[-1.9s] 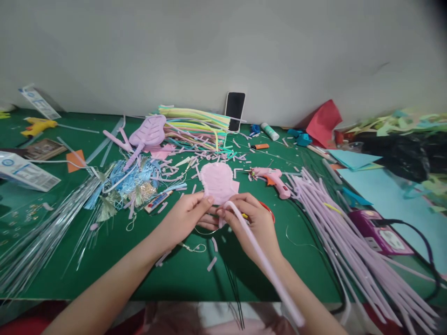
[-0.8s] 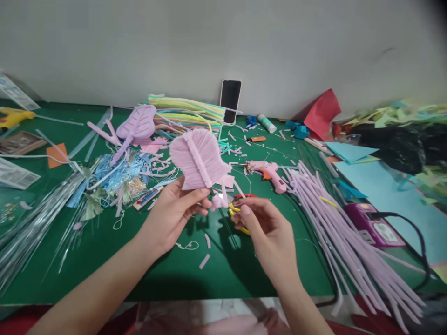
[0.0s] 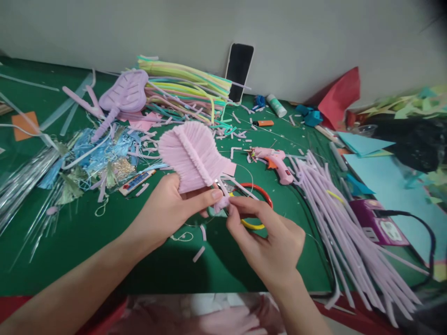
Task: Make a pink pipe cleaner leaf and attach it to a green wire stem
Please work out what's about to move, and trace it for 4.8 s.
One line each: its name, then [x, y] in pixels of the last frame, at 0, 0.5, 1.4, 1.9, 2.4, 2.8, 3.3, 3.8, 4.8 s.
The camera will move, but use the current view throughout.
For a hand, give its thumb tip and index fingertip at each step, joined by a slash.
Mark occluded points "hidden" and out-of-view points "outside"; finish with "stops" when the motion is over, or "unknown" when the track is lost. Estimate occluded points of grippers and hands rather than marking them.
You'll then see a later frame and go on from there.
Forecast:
pink pipe cleaner leaf on green wire stem: [194, 156] [192, 158] [192, 154] [207, 131] [212, 134] [213, 135] [215, 132] [183, 144] [186, 149]
long pink pipe cleaner: [240, 189] [236, 188] [230, 181] [238, 166] [236, 166] [242, 163] [243, 165] [212, 179] [211, 200]
scissors with red and yellow handles: [240, 200] [240, 200] [240, 200] [240, 200] [240, 200] [240, 200] [240, 200] [240, 200] [231, 196]
left hand: [226, 193]/[220, 195] [224, 194]/[220, 195] [222, 195]/[213, 181] [210, 171]/[217, 176] [217, 190]/[212, 200] [222, 200]/[212, 207] [213, 183]/[217, 184] [198, 167]/[197, 170] [197, 168]/[187, 176]
right hand: [234, 209]/[228, 205] [237, 212]/[229, 207] [232, 207]/[243, 211] [225, 200]/[224, 201] [228, 194]/[226, 198] [228, 195]/[225, 202] [227, 197]/[224, 204] [225, 203]/[224, 181] [243, 208]/[237, 190]

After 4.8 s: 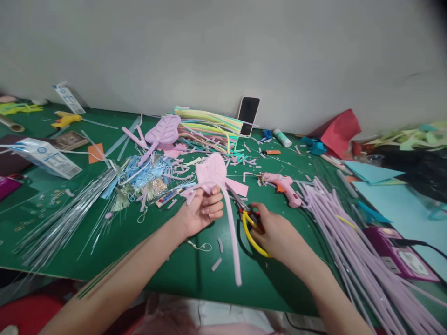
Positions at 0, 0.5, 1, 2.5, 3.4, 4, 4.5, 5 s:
pink pipe cleaner leaf on green wire stem: [212, 173] [207, 173] [206, 172] [209, 178] [202, 177] [217, 186] stops
long pink pipe cleaner: [230, 214] [241, 196] [241, 178] [252, 202] [245, 204] [241, 205] [243, 177] [247, 210]
scissors with red and yellow handles: [246, 215] [256, 249] [229, 235] [225, 230] [277, 232] [280, 227] stops
left hand: [218, 187]/[212, 193] [214, 185]/[213, 188] [214, 184]/[216, 187] [217, 189]/[215, 193] [215, 185]/[226, 173] [216, 181]/[223, 186] [218, 181]/[217, 186] [211, 180]/[211, 174]
right hand: [257, 226]/[251, 209] [248, 266]/[253, 229] [229, 244]/[232, 225] [233, 234]/[228, 225] [278, 233]/[283, 231] [235, 206]/[236, 199] [273, 189]/[262, 183] [289, 200]/[269, 196]

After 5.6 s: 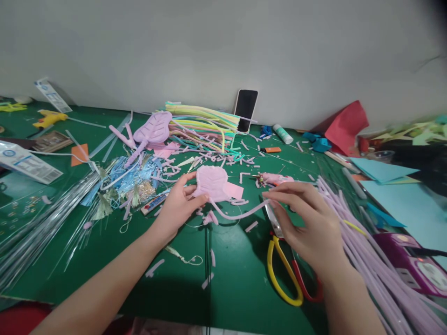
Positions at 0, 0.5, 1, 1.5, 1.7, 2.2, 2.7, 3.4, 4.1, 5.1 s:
pink pipe cleaner leaf on green wire stem: [212, 185] [214, 190] [214, 192] [216, 191] [214, 188] [218, 192] [218, 203] stops
long pink pipe cleaner: [237, 218] [260, 203] [290, 208] [262, 226] [264, 227] [263, 229] [228, 223] [239, 226] [230, 225] [219, 218]
left hand: [214, 194]/[201, 174] [219, 201]/[205, 177] [208, 184]/[209, 180] [212, 190]/[212, 183] [210, 190]/[210, 181] [211, 188]/[213, 184] [202, 200]/[202, 200] [201, 227]/[201, 228] [213, 220]/[214, 228] [220, 222]/[223, 227]
right hand: [275, 203]/[265, 198] [293, 195]/[289, 187] [323, 187]/[342, 167] [284, 203]/[289, 192] [290, 206]/[289, 195] [288, 204]/[290, 191] [254, 207]/[255, 207] [267, 212]/[270, 218] [246, 216]/[244, 211] [219, 215]/[215, 213]

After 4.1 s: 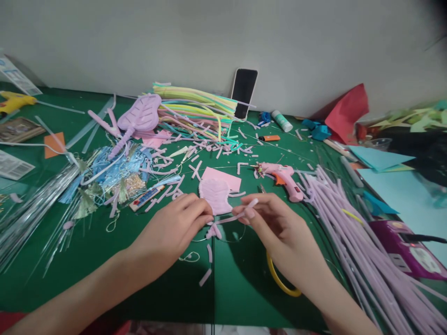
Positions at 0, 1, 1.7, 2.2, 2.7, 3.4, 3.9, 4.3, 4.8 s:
pink pipe cleaner leaf on green wire stem: [215, 197] [215, 197] [215, 197] [215, 197] [215, 197] [212, 199] [208, 206] [207, 204] [205, 200]
long pink pipe cleaner: [228, 220] [215, 213] [212, 214] [201, 227] [204, 229] [211, 222] [209, 236] [207, 231] [195, 239]
left hand: [209, 216]/[210, 223] [216, 217]/[220, 222] [214, 213]/[214, 221] [196, 226]/[197, 236] [189, 228]/[195, 228] [208, 222]/[205, 229] [206, 234]/[206, 238] [193, 212]/[176, 182] [189, 215]/[182, 191]
right hand: [245, 210]/[242, 204] [215, 210]/[211, 207] [219, 212]/[220, 219] [238, 214]/[235, 217] [239, 223]/[236, 220] [227, 219]/[227, 222] [224, 234]/[221, 242] [242, 238]/[241, 227] [235, 251]/[236, 226]

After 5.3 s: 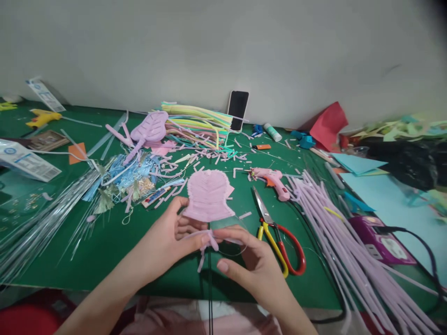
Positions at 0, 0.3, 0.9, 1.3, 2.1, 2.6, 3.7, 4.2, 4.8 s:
pink pipe cleaner leaf on green wire stem: [209, 197] [206, 197] [203, 199] [202, 198] [202, 199] [203, 200] [221, 193] stops
long pink pipe cleaner: [208, 237] [208, 240] [209, 243] [209, 243] [208, 244] [208, 245] [202, 225] [195, 225] [198, 224]
left hand: [211, 235]/[196, 210] [214, 235]/[205, 213] [212, 232]/[202, 216] [212, 232]/[202, 215] [212, 233]/[202, 214] [214, 235]/[204, 217] [183, 235]/[190, 224] [167, 232]/[170, 231] [197, 231]/[202, 222]
right hand: [217, 263]/[215, 235] [216, 258]/[211, 236] [212, 256]/[206, 255] [213, 261]/[206, 252] [212, 259]/[210, 248] [209, 260]/[211, 251] [219, 229]/[216, 233] [219, 230]/[217, 238] [218, 233]/[216, 240]

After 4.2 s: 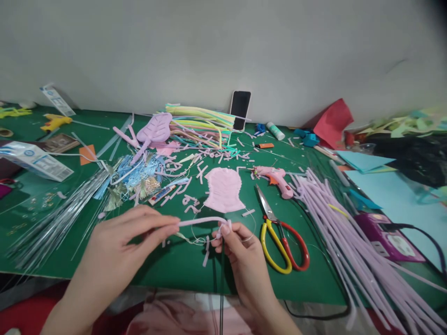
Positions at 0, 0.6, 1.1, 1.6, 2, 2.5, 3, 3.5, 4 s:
long pink pipe cleaner: [200, 221] [203, 220] [210, 229] [198, 238] [211, 249] [207, 246] [219, 243] [218, 246] [216, 277]
left hand: [174, 226]/[176, 225] [202, 226]/[207, 217] [194, 239]/[194, 255] [197, 257]/[198, 223] [198, 263]/[201, 270] [212, 265]/[215, 254] [216, 251]/[223, 253] [217, 250]/[220, 262] [220, 253]/[221, 271]
right hand: [222, 225]/[220, 233] [222, 228]/[220, 235] [228, 227]/[227, 233] [222, 235]/[222, 229] [230, 234]/[227, 244] [226, 232]/[224, 242] [227, 230]/[225, 241] [221, 237]/[219, 245] [222, 235]/[222, 249]

